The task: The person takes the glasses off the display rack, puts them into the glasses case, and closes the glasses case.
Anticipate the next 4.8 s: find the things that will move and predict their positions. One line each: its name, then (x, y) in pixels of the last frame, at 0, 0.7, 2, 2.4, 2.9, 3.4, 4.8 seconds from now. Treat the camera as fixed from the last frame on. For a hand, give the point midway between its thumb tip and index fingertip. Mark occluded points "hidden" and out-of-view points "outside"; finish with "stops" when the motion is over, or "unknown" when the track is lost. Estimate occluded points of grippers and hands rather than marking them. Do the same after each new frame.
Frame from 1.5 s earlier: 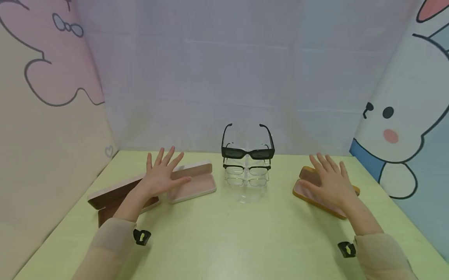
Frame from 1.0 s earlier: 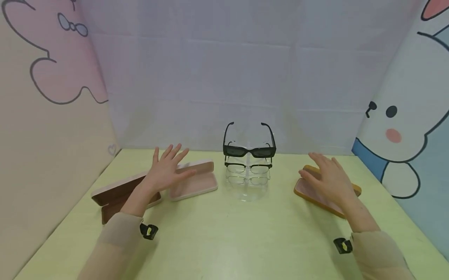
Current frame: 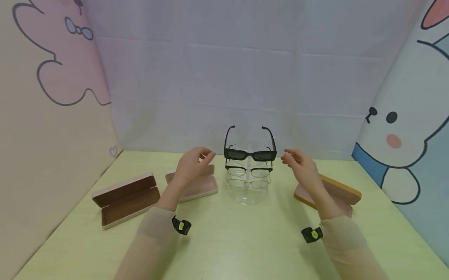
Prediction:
black sunglasses: (250, 155) (249, 154) (252, 168) (256, 170) (253, 170) (252, 173) (254, 177)
left hand: (212, 153) (223, 146) (222, 153) (225, 157) (223, 156) (221, 155) (225, 159)
right hand: (283, 151) (275, 148) (282, 159) (284, 160) (282, 162) (277, 166) (277, 177)

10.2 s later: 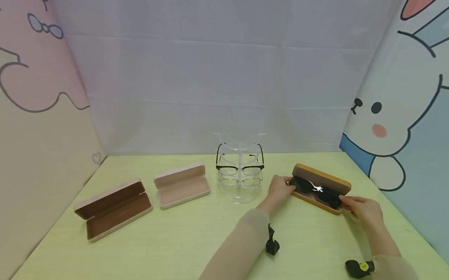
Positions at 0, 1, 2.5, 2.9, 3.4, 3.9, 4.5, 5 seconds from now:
left hand: (293, 183) (297, 169) (296, 180) (293, 185) (292, 187) (279, 195) (248, 191) (223, 181)
right hand: (341, 200) (346, 182) (338, 198) (337, 203) (331, 195) (308, 184) (288, 175) (274, 169)

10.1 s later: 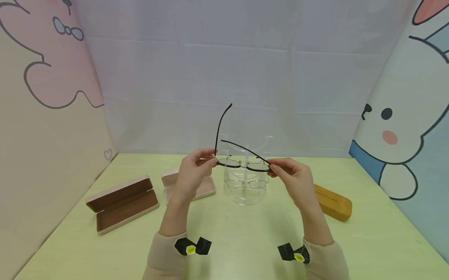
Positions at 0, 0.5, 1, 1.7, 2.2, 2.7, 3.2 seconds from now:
black half-rim glasses: (243, 164) (243, 164) (244, 164) (240, 162) (223, 175) (202, 183) (192, 184)
left hand: (215, 156) (214, 155) (218, 158) (213, 160) (198, 173) (179, 182) (170, 183)
right hand: (268, 165) (266, 168) (269, 165) (264, 164) (245, 173) (222, 177) (210, 177)

